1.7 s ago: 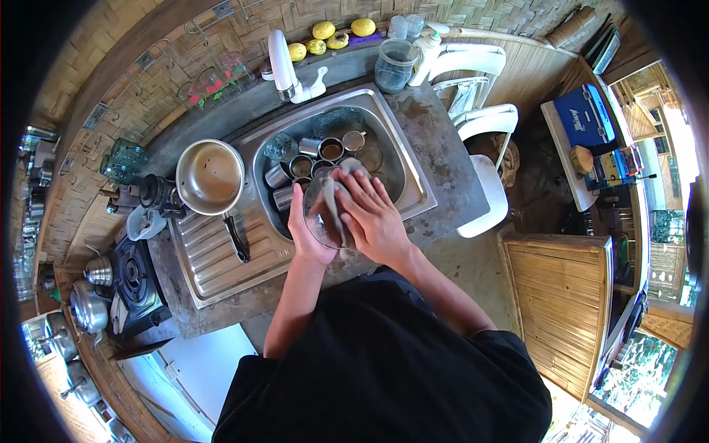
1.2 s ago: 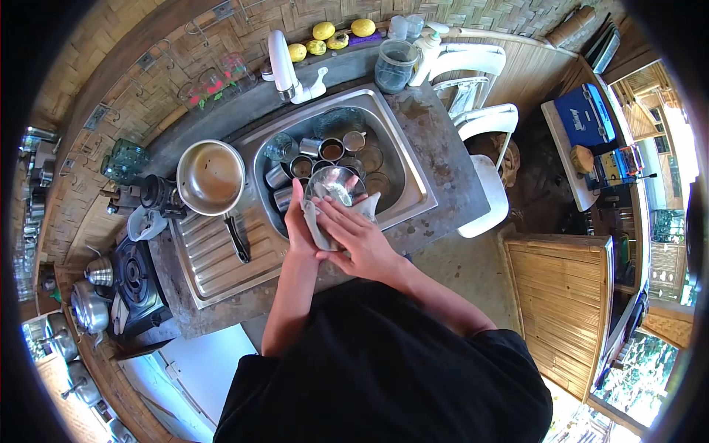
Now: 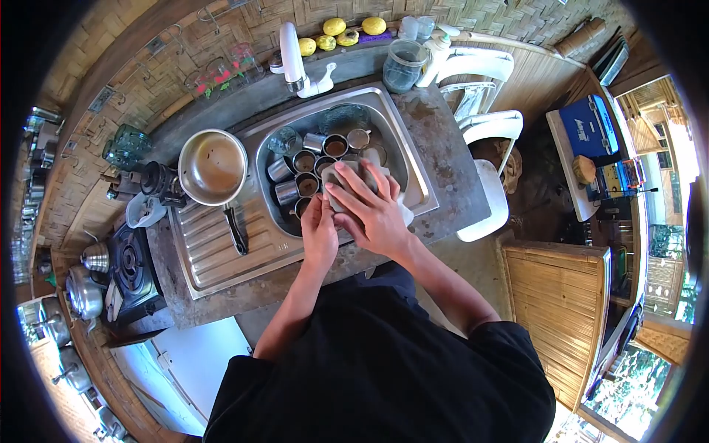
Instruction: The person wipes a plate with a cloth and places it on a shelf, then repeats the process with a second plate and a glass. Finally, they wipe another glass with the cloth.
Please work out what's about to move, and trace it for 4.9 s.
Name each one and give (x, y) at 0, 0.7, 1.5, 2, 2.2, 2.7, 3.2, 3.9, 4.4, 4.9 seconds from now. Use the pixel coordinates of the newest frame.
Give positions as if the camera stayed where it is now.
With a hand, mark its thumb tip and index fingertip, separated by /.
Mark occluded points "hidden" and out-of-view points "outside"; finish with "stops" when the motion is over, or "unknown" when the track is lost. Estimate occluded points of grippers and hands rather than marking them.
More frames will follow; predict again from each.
clear patterned glass plate: (352, 197) (356, 183) (347, 178) (343, 180) (343, 177) (342, 178) (345, 166) (421, 192) (432, 162) (463, 142)
grey cloth: (357, 188) (361, 172) (356, 176) (363, 181) (340, 179) (359, 208) (345, 161) (399, 217) (414, 193) (428, 186)
left hand: (324, 197)/(337, 198) (334, 184)/(344, 190) (316, 181)/(327, 178) (317, 189)/(328, 190) (304, 182)/(315, 177) (310, 187)/(323, 187) (306, 178)/(319, 169) (398, 178)/(403, 187) (411, 169)/(418, 177) (447, 132)/(451, 151)
right hand: (343, 213)/(334, 187) (359, 175)/(353, 151) (353, 190)/(353, 164) (368, 153)/(359, 143) (328, 205)/(322, 178) (377, 165)/(371, 153) (341, 184)/(333, 159) (423, 160)/(421, 163) (463, 146)/(453, 164) (486, 137)/(473, 151)

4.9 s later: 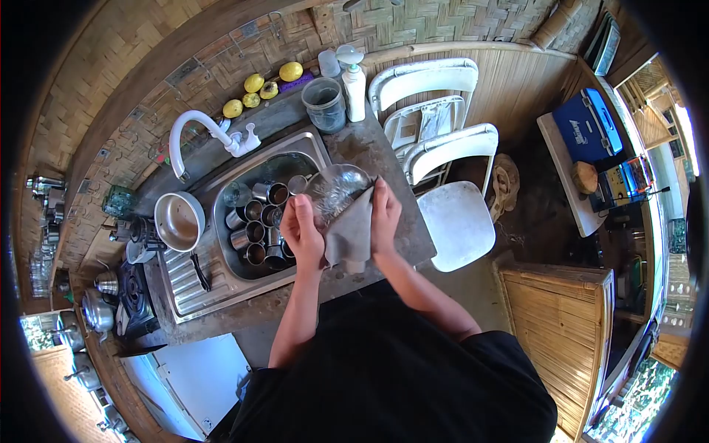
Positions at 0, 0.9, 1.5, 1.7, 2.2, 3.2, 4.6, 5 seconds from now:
clear patterned glass plate: (337, 196) (326, 196) (293, 224) (263, 237) (115, 259) (73, 161) hidden hidden
grey cloth: (351, 231) (334, 243) (368, 226) (380, 215) stops
left hand: (298, 197)/(312, 213) (281, 193)/(297, 204) (253, 216)/(266, 236) (230, 238)/(244, 248) (113, 279)/(106, 264) (67, 175)/(69, 178) (255, 217)/(256, 213) (264, 239)/(265, 235)
right hand: (379, 180)/(367, 199) (354, 203)/(344, 206) (338, 197)/(341, 185) (287, 245)/(287, 237) (134, 259)/(123, 265) (88, 146)/(85, 146) (285, 165)/(281, 154) (292, 161)/(288, 156)

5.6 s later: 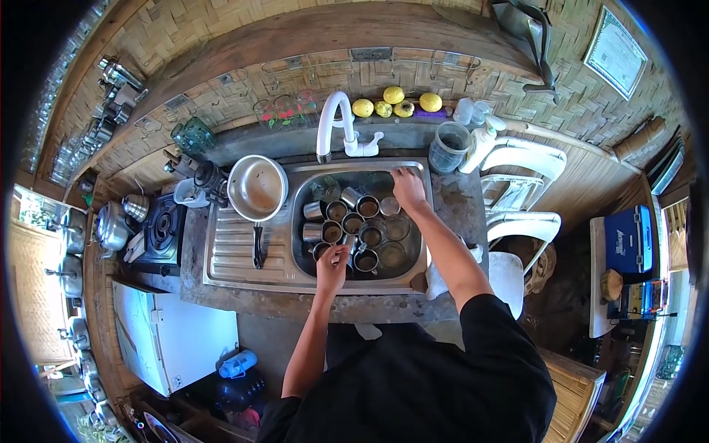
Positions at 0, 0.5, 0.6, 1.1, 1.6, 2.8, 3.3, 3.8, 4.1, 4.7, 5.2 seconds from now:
clear patterned glass plate: (384, 186) (388, 228) (380, 246) (382, 256) (367, 271) (380, 268) (379, 274) (366, 266) (363, 283) (357, 265) (360, 266)
grey cloth: (450, 269) (450, 269) (450, 269) (450, 269) (445, 258) (391, 258) (387, 254) (369, 286) (371, 264) (369, 275) (373, 241)
left hand: (345, 253)/(347, 247) (361, 244)/(358, 233) (371, 247)/(369, 232) (353, 246)/(390, 231) (331, 260)/(372, 247) (355, 245)/(394, 232) (381, 288)/(372, 242) (319, 257)/(365, 231) (334, 280)/(366, 245) (341, 269)/(339, 226) (323, 259)/(357, 226)
right hand: (398, 181)/(394, 174) (413, 236)/(411, 234) (406, 259)/(404, 257) (432, 267)/(436, 265) (455, 251)/(469, 250) (382, 288)/(378, 264) (389, 269)/(394, 249) (366, 308)/(356, 289) (378, 284)/(372, 265) (374, 296)/(371, 281) (373, 260)/(374, 245)

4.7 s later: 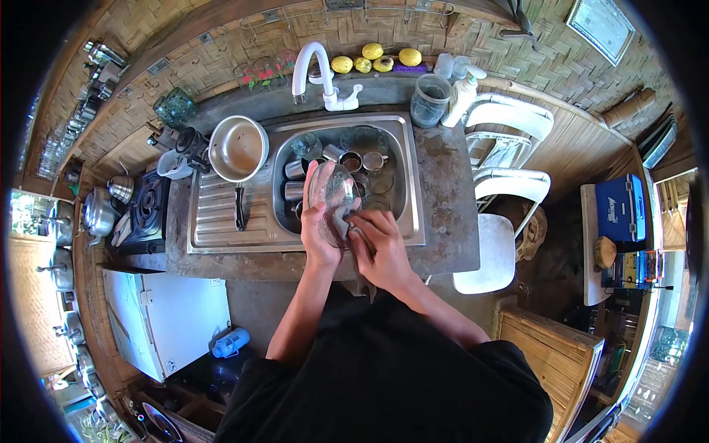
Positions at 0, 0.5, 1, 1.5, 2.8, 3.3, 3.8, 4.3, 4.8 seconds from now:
clear patterned glass plate: (337, 206) (339, 207) (335, 203) (341, 213) (342, 205) (340, 212) (348, 208) (349, 204) (355, 195)
grey cloth: (351, 221) (352, 183) (343, 189) (348, 211) (344, 174) (345, 206) (355, 191) (349, 196) (340, 199)
left hand: (317, 202)/(316, 165) (299, 194)/(334, 165) (304, 181)/(325, 162) (324, 186)/(331, 173) (321, 203)/(328, 203) (326, 217)/(330, 215) (331, 207)/(336, 207) stops
right hand: (356, 237)/(351, 220) (353, 197)/(353, 181) (343, 200)/(339, 188) (350, 201)/(345, 195) (352, 203)/(348, 173) (335, 198)/(329, 180) (350, 191)/(350, 173) (339, 202)/(337, 179) (338, 213)/(331, 191)

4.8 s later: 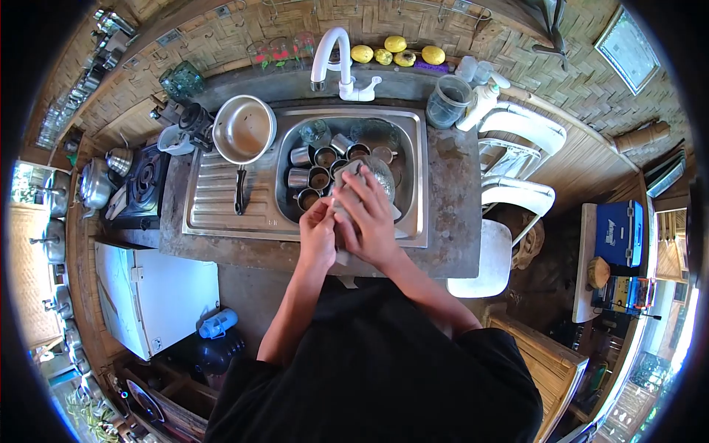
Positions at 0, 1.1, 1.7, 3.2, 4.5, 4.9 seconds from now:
clear patterned glass plate: (364, 193) (356, 200) (353, 215) (347, 192) (338, 192) (330, 211)
grey cloth: (351, 197) (379, 212) (380, 228) (373, 206) (369, 210) (335, 212)
left hand: (335, 203)/(343, 205) (327, 217)/(336, 219) (336, 199)/(330, 223) (315, 176)/(329, 198) (298, 192)/(325, 207) (297, 185)/(326, 178)
right hand: (347, 211)/(342, 188) (399, 168)/(386, 176) (385, 187)/(378, 187) (374, 185)/(380, 171) (372, 165)/(370, 161) (329, 213)/(342, 200)

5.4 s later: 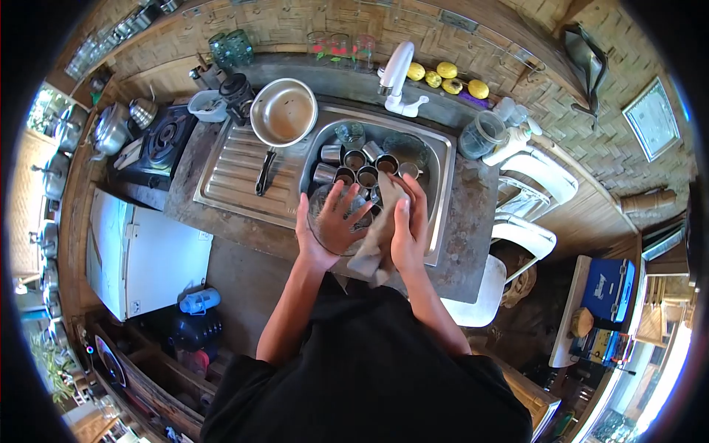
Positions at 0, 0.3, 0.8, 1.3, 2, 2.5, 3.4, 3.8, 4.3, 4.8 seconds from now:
clear patterned glass plate: (338, 218) (327, 232) (319, 245) (327, 253) (367, 232) (430, 252) (295, 169) outside outside outside
grey cloth: (379, 230) (341, 225) (324, 248) (341, 247) (374, 265) (461, 266) (452, 233) stops
left hand: (302, 195)/(344, 180) (296, 211)/(332, 197) (289, 225)/(326, 202) (293, 229)/(335, 209) (342, 204)/(371, 203) (403, 232)/(403, 230) (276, 166)/(273, 144) outside outside outside
right hand: (391, 201)/(396, 178) (321, 238)/(330, 205) (319, 251)/(311, 218) (336, 244)/(332, 212) (362, 268)/(373, 239) (459, 249)/(466, 243) (332, 185)/(324, 176) (288, 2)/outside outside outside

